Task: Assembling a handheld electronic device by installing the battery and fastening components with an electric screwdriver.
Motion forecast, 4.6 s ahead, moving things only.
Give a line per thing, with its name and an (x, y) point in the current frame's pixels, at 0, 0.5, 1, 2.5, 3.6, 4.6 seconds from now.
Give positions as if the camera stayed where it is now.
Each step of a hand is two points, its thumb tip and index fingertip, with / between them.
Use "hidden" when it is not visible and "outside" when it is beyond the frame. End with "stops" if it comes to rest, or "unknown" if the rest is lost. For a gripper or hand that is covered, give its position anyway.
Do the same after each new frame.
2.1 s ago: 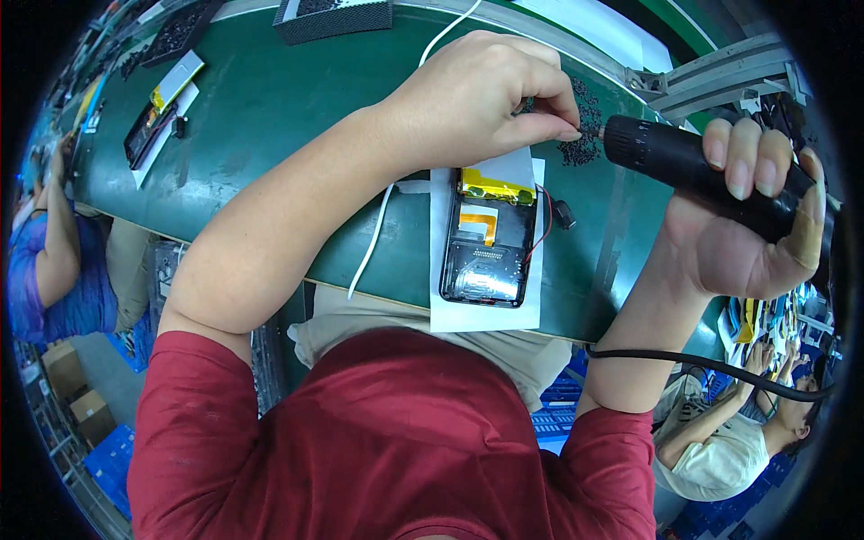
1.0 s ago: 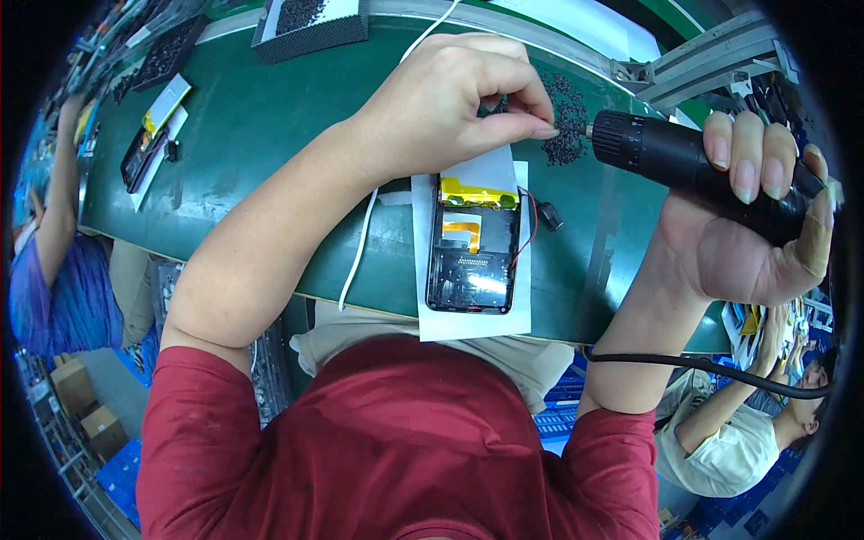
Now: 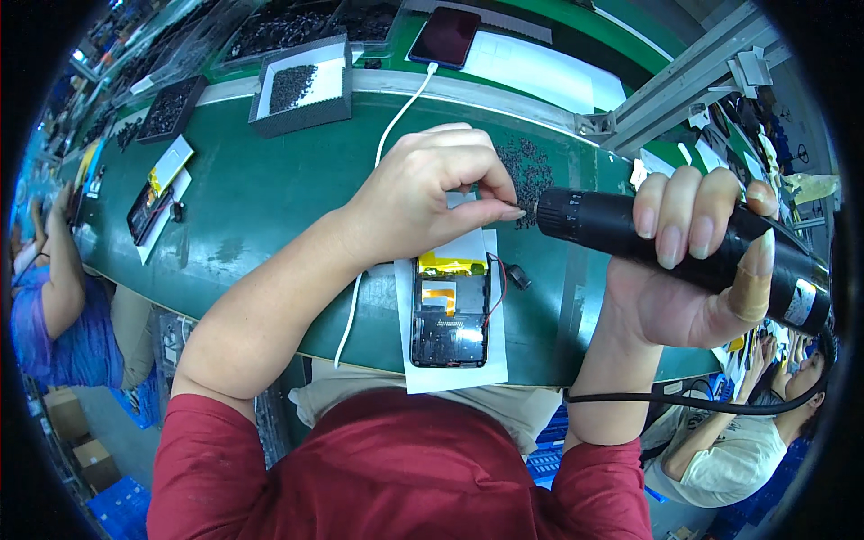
black electric screwdriver: (675, 240) (677, 246) (689, 249) (706, 295) (553, 414) (476, 305)
left hand: (499, 211)/(498, 196) (502, 208)/(504, 196) (502, 208)/(506, 195) (491, 222)/(497, 208) (435, 385)/(419, 379) (428, 378)/(427, 371)
right hand: (765, 280)/(760, 195) (759, 298)/(765, 206) (772, 305)/(776, 217) (625, 249)/(712, 207) (637, 489)/(639, 387) (354, 278)/(383, 239)

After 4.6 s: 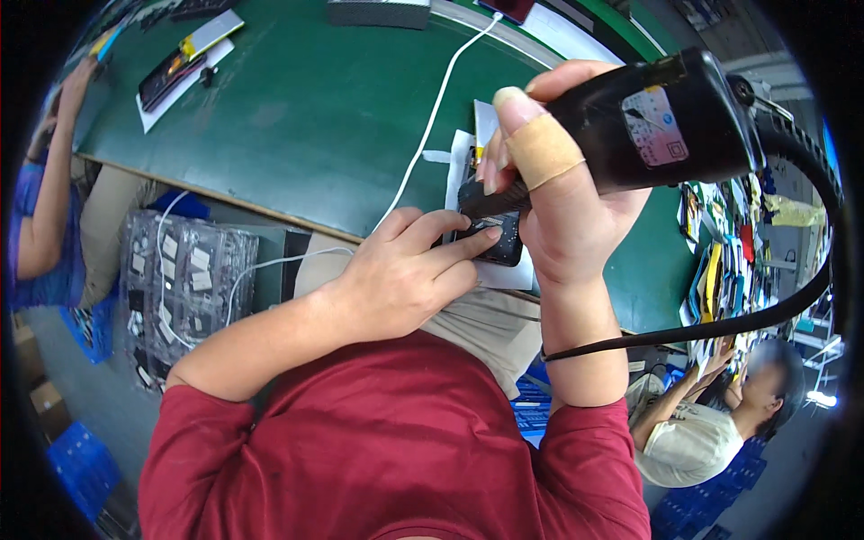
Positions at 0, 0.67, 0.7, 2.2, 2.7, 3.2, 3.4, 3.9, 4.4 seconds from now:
black electric screwdriver: (601, 142) (622, 161) (636, 193) (651, 298) (652, 309) (654, 291) (658, 289) (636, 274) (630, 267)
left hand: (453, 280)/(454, 271) (468, 284)/(467, 271) (470, 285)/(472, 271) (487, 265)/(487, 248) (498, 267)/(493, 253) (490, 275)/(517, 235) (464, 268)/(494, 228) (466, 268)/(493, 233) (473, 266)/(495, 231)
right hand: (496, 104)/(532, 81) (540, 135)/(563, 78) (607, 160)/(617, 85) (723, 379)/(737, 266) (718, 374)/(731, 273) (721, 344)/(725, 247) (722, 322)/(719, 236) (682, 293)/(677, 213) (680, 257)/(670, 194)

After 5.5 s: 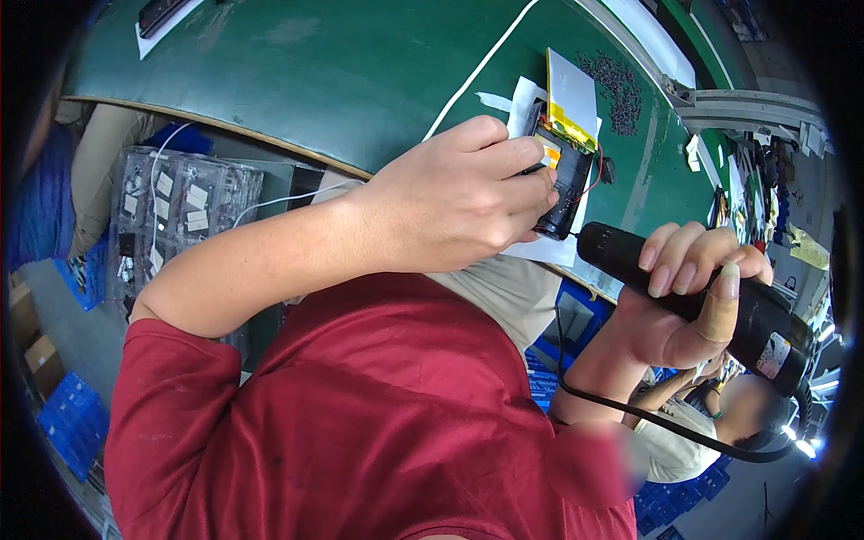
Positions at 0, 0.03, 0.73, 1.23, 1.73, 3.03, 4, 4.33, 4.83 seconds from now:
black electric screwdriver: (695, 290) (696, 291) (752, 189) (740, 198) (743, 223) (748, 221) (762, 253) (741, 233) (733, 225)
left hand: (514, 234)/(541, 196) (514, 234)/(542, 196) (496, 226)/(533, 196) (570, 144)/(594, 126) (623, 152)/(627, 135) (635, 151)/(635, 134) (495, 155)/(504, 146) (507, 164)/(508, 154) (503, 161)/(503, 151)
right hand: (727, 278)/(743, 256) (726, 278)/(743, 256) (769, 156)/(767, 150) (770, 181)/(768, 171) (789, 251)/(790, 211) (810, 316)/(809, 250) (746, 200)/(745, 126) (642, 173)/(684, 115) (620, 165)/(670, 101)

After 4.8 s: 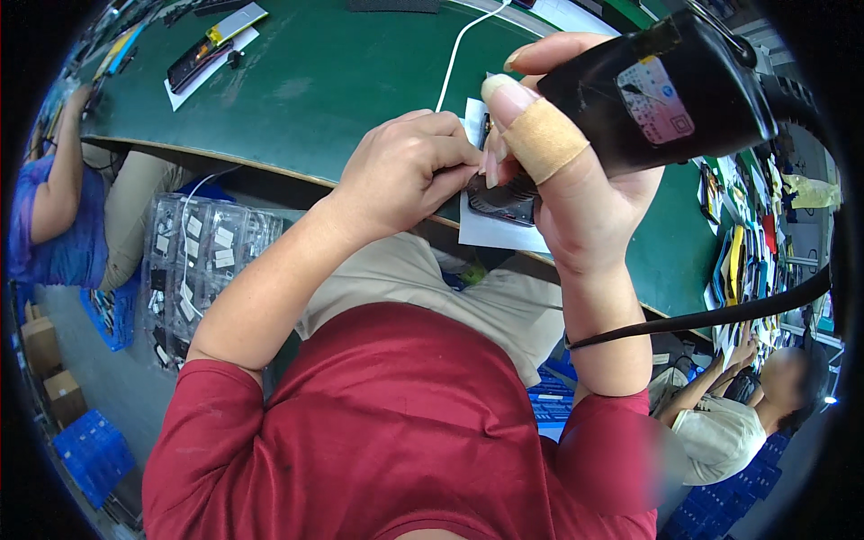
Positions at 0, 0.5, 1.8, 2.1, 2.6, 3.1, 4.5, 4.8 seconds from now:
black electric screwdriver: (614, 115) (573, 106) (713, 222) (708, 272) (700, 241) (686, 167) (649, 159) (652, 151)
left hand: (470, 169)/(469, 161) (470, 167)/(464, 164) (533, 194)/(540, 182) (531, 225)/(539, 214) (535, 211)/(542, 186) (511, 238)/(532, 196) (511, 234)/(523, 209) (513, 235)/(526, 209)
right hand: (485, 105)/(516, 52) (447, 111)/(480, 79) (792, 251)/(784, 174) (776, 307)/(769, 237) (767, 284)/(765, 187) (727, 140)/(704, 91) (652, 111)/(664, 105) (626, 106)/(634, 82)

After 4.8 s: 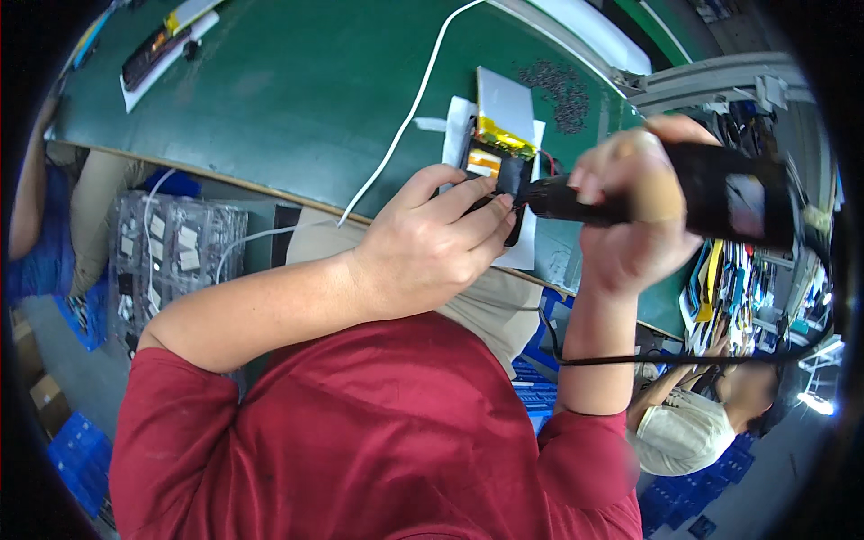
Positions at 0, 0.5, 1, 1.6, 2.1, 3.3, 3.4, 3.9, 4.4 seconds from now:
black electric screwdriver: (661, 198) (693, 233) (661, 242) (660, 232) stops
small black speaker with red wire and connector: (551, 166) (551, 166) (551, 166) (561, 162) (539, 183) (555, 172) stops
left hand: (489, 246)/(505, 220) (462, 237)/(493, 214) (483, 149)/(503, 58) (488, 151)/(533, 69) (483, 150)/(532, 95) (499, 153)/(518, 91) stops
right hand: (637, 137)/(648, 105) (682, 179)/(697, 194) (656, 179)/(670, 183) (546, 161)/(547, 159) (523, 170)/(527, 166) (542, 152)/(544, 158) stops

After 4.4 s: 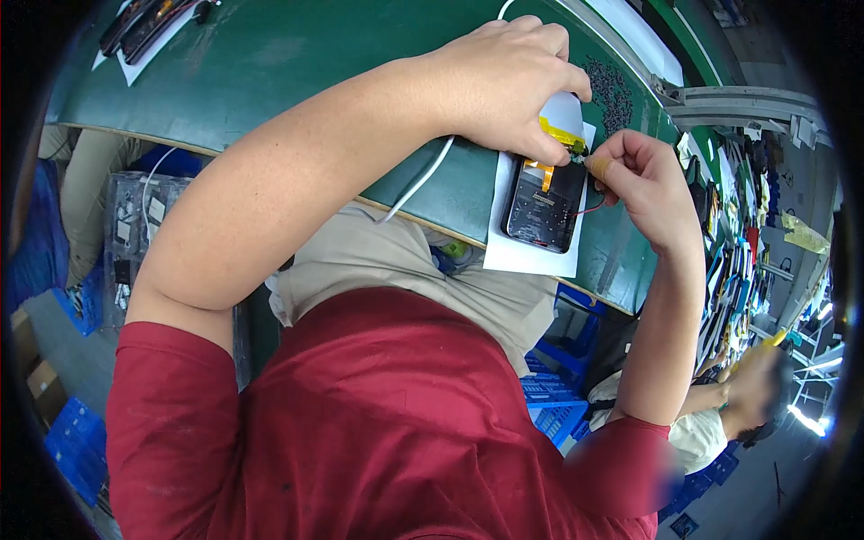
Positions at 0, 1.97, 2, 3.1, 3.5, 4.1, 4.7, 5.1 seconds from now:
left hand: (552, 151)/(572, 94) (547, 69)/(559, 66) (549, 68)/(559, 65) (605, 48)/(578, 28) (606, 47)/(578, 30) (608, 49)/(577, 33) (605, 49)/(576, 32) (611, 39)/(596, 20)
right hand: (588, 157)/(591, 166) (573, 198)/(587, 196) (575, 197)/(589, 194) (596, 8)/(603, 5) (598, 8)/(604, 6) (602, 6)/(604, 3) (603, 9)/(603, 4) (659, 14)/(655, 16)

